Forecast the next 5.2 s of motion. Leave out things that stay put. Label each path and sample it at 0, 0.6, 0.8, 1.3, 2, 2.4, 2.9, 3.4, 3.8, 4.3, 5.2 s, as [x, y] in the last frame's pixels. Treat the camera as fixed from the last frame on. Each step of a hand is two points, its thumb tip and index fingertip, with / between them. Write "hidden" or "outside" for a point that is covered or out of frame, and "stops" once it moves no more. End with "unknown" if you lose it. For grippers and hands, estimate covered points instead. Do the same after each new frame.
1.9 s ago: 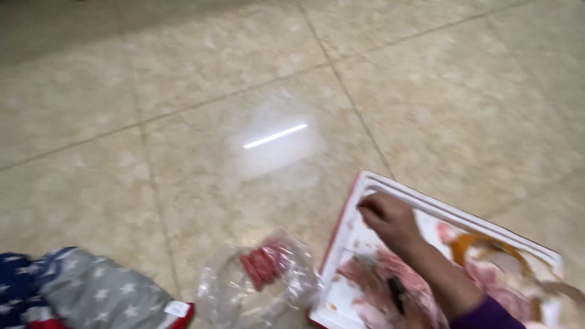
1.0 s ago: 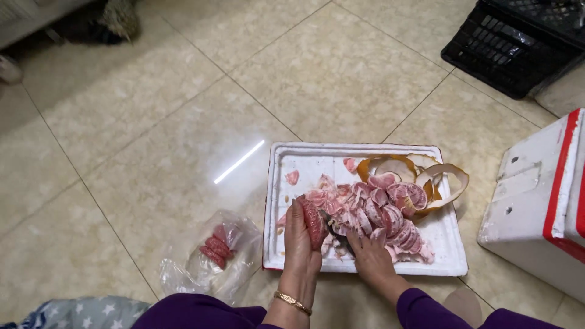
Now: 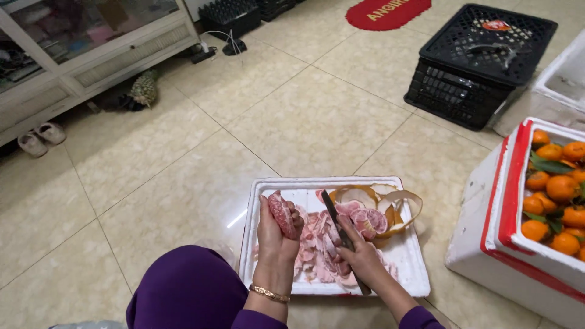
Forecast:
dark-bladed knife with wooden handle: [346, 241] [341, 229] [336, 229] [338, 244] [316, 284] [302, 272] [306, 267] [364, 244] [300, 265] [287, 264] [302, 256]
peeled pink pomelo segment: [282, 216] [248, 230] [247, 229] [261, 233] [261, 234] [261, 230] [266, 228] [262, 230] [257, 224] [257, 225] [265, 232]
left hand: [261, 195]/[278, 194] [228, 213]/[240, 211] [224, 216]/[238, 211] [240, 215]/[260, 217] [240, 218]/[264, 226] [241, 217]/[267, 231] [247, 210]/[268, 220] [243, 208]/[261, 202] [228, 213]/[254, 200] [229, 221]/[251, 205] [240, 212]/[262, 204]
right hand: [337, 252]/[340, 217] [324, 237]/[322, 215] [321, 240]/[320, 208] [314, 267]/[318, 224] [296, 296]/[300, 256] [281, 284]/[281, 246] [286, 279]/[279, 247] [325, 219]/[323, 191] [278, 277]/[283, 234] [259, 268]/[266, 225] [280, 259]/[279, 232]

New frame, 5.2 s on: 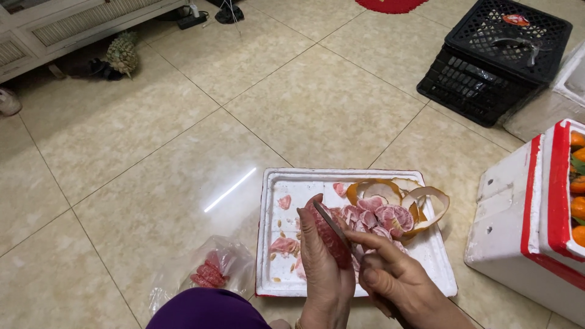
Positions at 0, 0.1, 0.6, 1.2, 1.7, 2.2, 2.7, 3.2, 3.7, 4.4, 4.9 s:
dark-bladed knife with wooden handle: [358, 259] [356, 266] [351, 266] [366, 257] [371, 250] [360, 254] [353, 247] [436, 218] [376, 260] [392, 253] [413, 241]
peeled pink pomelo segment: [330, 235] [329, 229] [325, 227] [332, 230] [330, 229] [328, 224] [334, 234] [338, 241] [344, 246] [351, 255] [332, 231]
left hand: [300, 210]/[320, 200] [299, 209]/[317, 197] [296, 217]/[313, 199] [314, 211]/[327, 196] [308, 209]/[325, 195] [304, 212]/[320, 194] [314, 219]/[328, 200] [328, 215]/[344, 211] [332, 220]/[347, 210] [345, 227]/[359, 230] [317, 205]/[333, 210]
right hand: [365, 271]/[346, 235] [361, 280]/[349, 229] [352, 283]/[341, 229] [373, 268]/[352, 237] [375, 271]/[372, 205] [359, 268]/[341, 216] [352, 263]/[342, 222] [428, 217]/[408, 193] [373, 279]/[356, 221] [395, 263]/[368, 226] [402, 220]/[398, 189]

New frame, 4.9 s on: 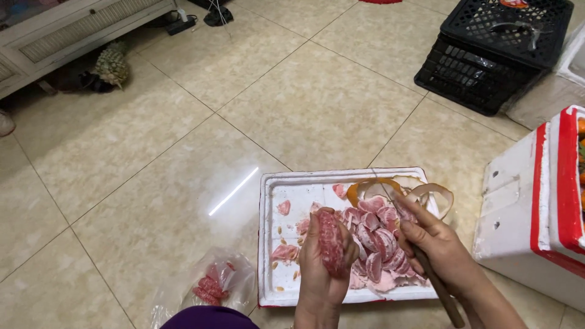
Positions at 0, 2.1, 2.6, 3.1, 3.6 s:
dark-bladed knife with wooden handle: [417, 249] hidden hidden [375, 239] [383, 258]
peeled pink pomelo segment: [331, 242] [204, 307] [196, 311] [198, 313] [208, 301]
left hand: [314, 216]/[331, 220] [194, 290]/[193, 291] [193, 298]/[185, 303] [201, 302]/[197, 300] [209, 300]/[204, 292]

